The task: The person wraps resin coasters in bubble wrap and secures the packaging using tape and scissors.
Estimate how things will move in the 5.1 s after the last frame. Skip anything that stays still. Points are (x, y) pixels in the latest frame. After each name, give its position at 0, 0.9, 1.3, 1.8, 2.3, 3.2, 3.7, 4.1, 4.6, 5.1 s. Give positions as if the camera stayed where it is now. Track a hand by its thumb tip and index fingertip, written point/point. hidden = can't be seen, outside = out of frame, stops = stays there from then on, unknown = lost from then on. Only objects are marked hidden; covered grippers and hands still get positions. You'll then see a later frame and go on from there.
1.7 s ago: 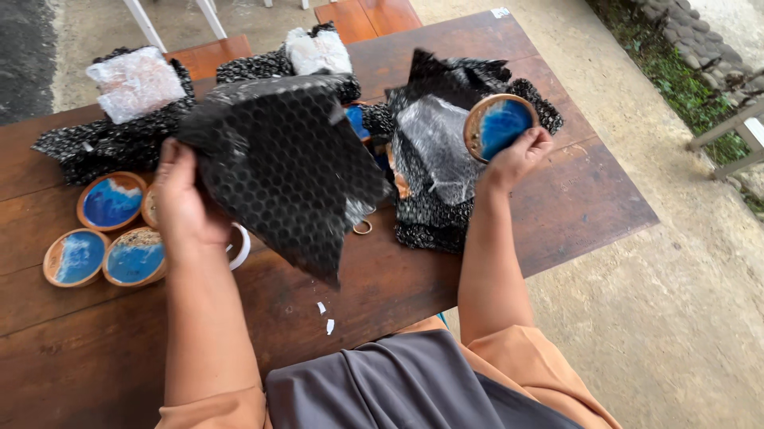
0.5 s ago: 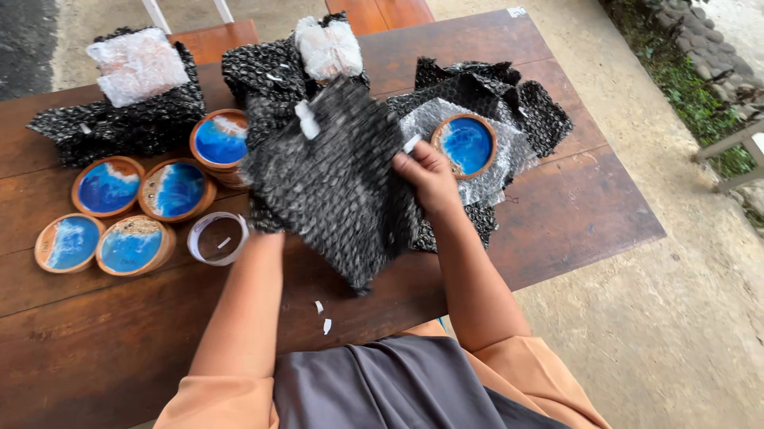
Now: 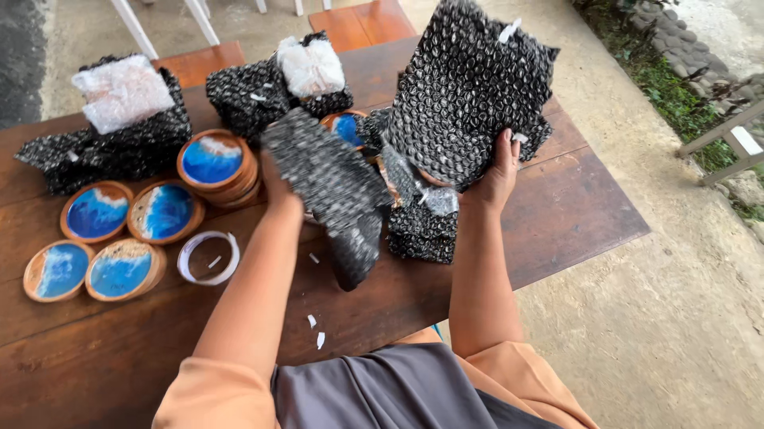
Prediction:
large black bubble wrap sheet: (472, 95) (432, 154) (433, 141) stops
black bubble wrap piece with fragile tape: (328, 191) (400, 106) (273, 219) (255, 278) stops
left hand: (285, 129)/(297, 132) (379, 124)/(380, 115) (202, 212)/(234, 196) (237, 288)/(221, 264) (207, 297)/(204, 280) (198, 299)/(184, 292) (203, 298)/(186, 289) (197, 298)/(178, 296) (171, 298)/(162, 295) (154, 268)/(72, 260)
right hand: (508, 125)/(516, 129) (407, 167)/(408, 159) (287, 269)/(290, 257) (270, 303)/(258, 265) (293, 335)/(257, 272) (305, 310)/(264, 269) (256, 324)/(233, 282) (256, 326)/(233, 284) (255, 325)/(235, 284) (260, 325)/(239, 284)

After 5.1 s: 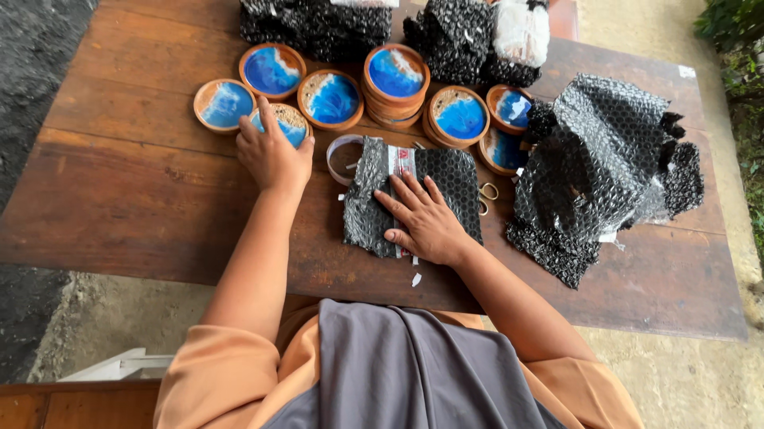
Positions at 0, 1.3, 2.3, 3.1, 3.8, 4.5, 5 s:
black bubble wrap piece with fragile tape: (412, 199) (412, 199) (422, 200) stops
blue resin wooden coaster: (279, 125) (415, 189) (424, 201) (433, 193) stops
left hand: (311, 142)/(259, 99) (362, 168)/(353, 164) (396, 186)/(404, 153) (412, 209)/(410, 183) (413, 223)/(410, 183) (414, 224)/(409, 183) (414, 223)/(417, 187)
right hand: (383, 237)/(377, 193) (412, 211)/(395, 196) (402, 235)/(413, 171) (424, 181)/(428, 179) (420, 197)/(429, 202) (431, 189)/(435, 187) (423, 210)/(429, 208)

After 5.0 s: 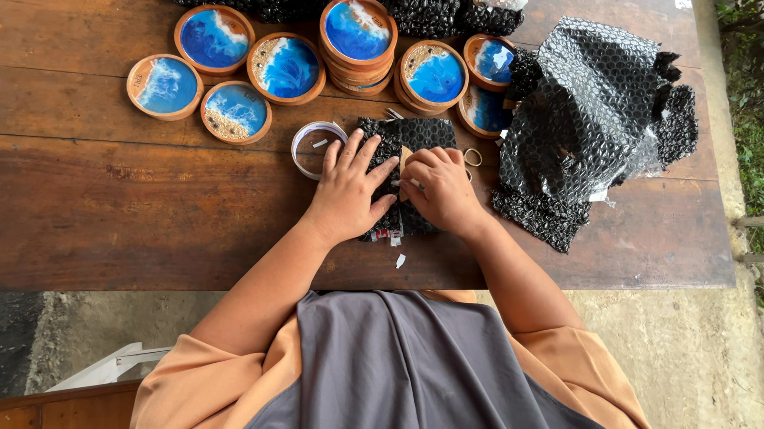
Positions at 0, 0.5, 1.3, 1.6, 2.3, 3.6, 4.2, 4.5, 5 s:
white tape roll: (319, 149) (319, 149) (319, 149) (319, 149) (319, 149) (319, 149) (319, 149) (332, 145) (393, 152)
left hand: (394, 200)/(394, 161) (394, 201)/(396, 159) (397, 203)/(383, 134) (400, 201)/(382, 158) (403, 201)/(387, 153) (395, 202)/(393, 148) (397, 210)/(390, 146) (359, 177)/(346, 155) (395, 180)/(389, 175)
right hand: (402, 186)/(409, 183) (476, 140)/(481, 139) (474, 134)/(477, 132) (469, 152)/(473, 155) (417, 161)/(425, 160) (403, 186)/(396, 166) (399, 189)/(393, 165) (399, 190)/(395, 166) (396, 189)/(408, 170)

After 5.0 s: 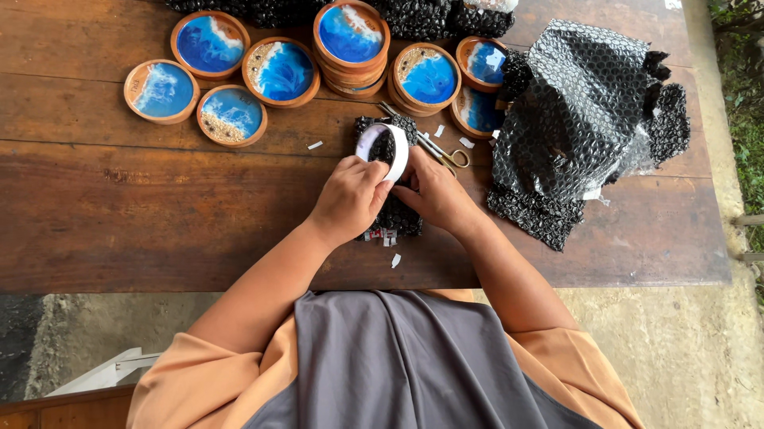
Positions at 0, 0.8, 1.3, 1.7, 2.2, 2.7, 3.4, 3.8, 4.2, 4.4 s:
gold-handled scissors: (430, 142) (430, 145) (431, 146) (444, 134) (421, 111) (422, 114) (420, 129) (427, 124) (428, 128) (417, 137)
left hand: (390, 182)/(384, 177) (386, 181)/(382, 172) (389, 178)/(384, 170) (384, 178)/(383, 171) (382, 175)/(386, 153) (385, 171)/(387, 163) (381, 170)/(364, 131) (382, 172)/(367, 134) (382, 172)/(374, 129) (379, 169)/(372, 128)
right hand: (391, 191)/(403, 173) (453, 167)/(454, 157) (457, 178)/(460, 169) (467, 164)/(465, 146) (397, 155)/(400, 127) (382, 165)/(387, 119) (384, 169)/(390, 131) (387, 169)/(390, 130) (390, 169)/(394, 129) (398, 172)/(404, 123)

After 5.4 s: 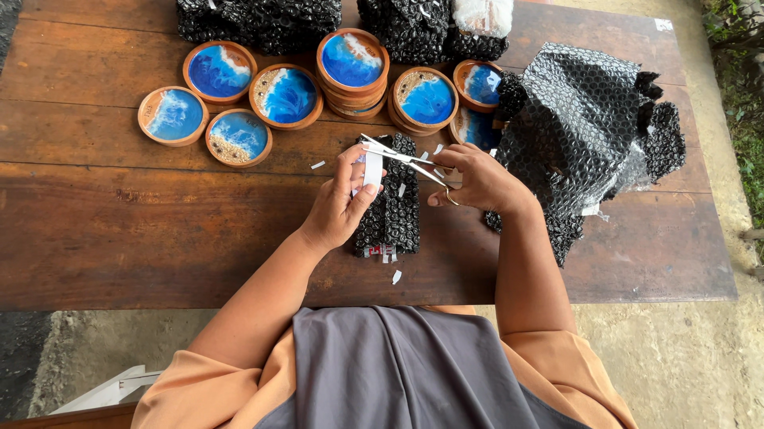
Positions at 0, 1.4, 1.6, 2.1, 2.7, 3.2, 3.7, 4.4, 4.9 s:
white tape roll: (369, 170) (374, 174) (375, 174) (372, 173) (360, 162) (288, 161) stops
gold-handled scissors: (415, 164) (424, 166) (424, 165) (440, 138) (392, 148) (390, 145) (382, 157) (363, 165) (386, 146)
left hand: (373, 185)/(368, 149) (374, 191)/(373, 158) (374, 191)/(374, 157) (373, 189)/(372, 153) (363, 185)/(359, 151) (321, 183)/(321, 144) (328, 162)/(328, 139) (329, 164)/(326, 175) (384, 199)/(378, 201)
right hand: (427, 207)/(430, 170) (442, 191)/(454, 178) (436, 190)/(459, 180) (429, 179)/(440, 155) (389, 190)/(408, 165) (387, 189)/(408, 166) (389, 191)/(410, 165) (386, 190)/(409, 167) (395, 188)/(414, 171)

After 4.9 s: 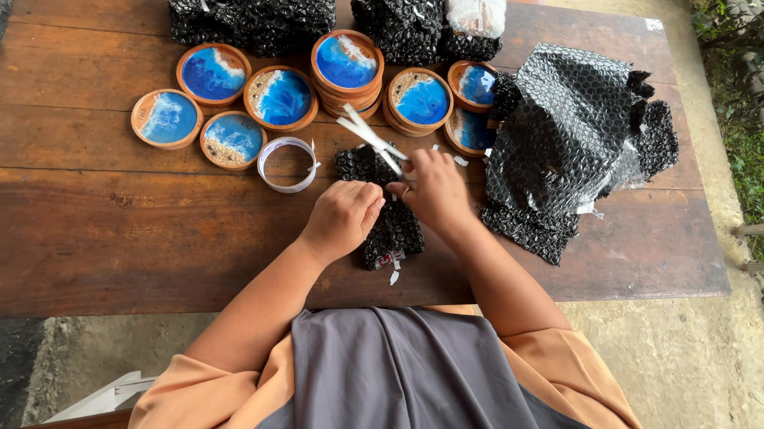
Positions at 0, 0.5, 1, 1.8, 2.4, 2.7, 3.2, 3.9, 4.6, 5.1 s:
black bubble wrap piece with fragile tape: (382, 205) (382, 205) (382, 205) (382, 205) (382, 205) (380, 199) (378, 200) (381, 203) (382, 186) (379, 184)
gold-handled scissors: (382, 147) (429, 154) (428, 163) stops
small white tape strip: hidden (376, 192) (370, 186) (378, 185) (372, 165) (369, 155) (368, 172) (370, 173) (361, 148) (364, 162)
left hand: (381, 200)/(375, 202) (378, 198)/(373, 201) (365, 175)/(363, 183) (371, 179)/(366, 182) (358, 173)/(359, 174) (363, 201)/(366, 186) (377, 215)/(373, 182) (373, 209)/(380, 183) (377, 209)/(372, 164) (367, 197)/(372, 168)
right hand: (391, 189)/(410, 172) (460, 196)/(462, 173) (457, 191)/(457, 172) (385, 179)/(383, 193) (402, 162)/(400, 151) (369, 220)/(376, 156) (387, 209)/(375, 170) (392, 211)/(380, 175) (392, 178)/(369, 147) (391, 181)/(372, 162)

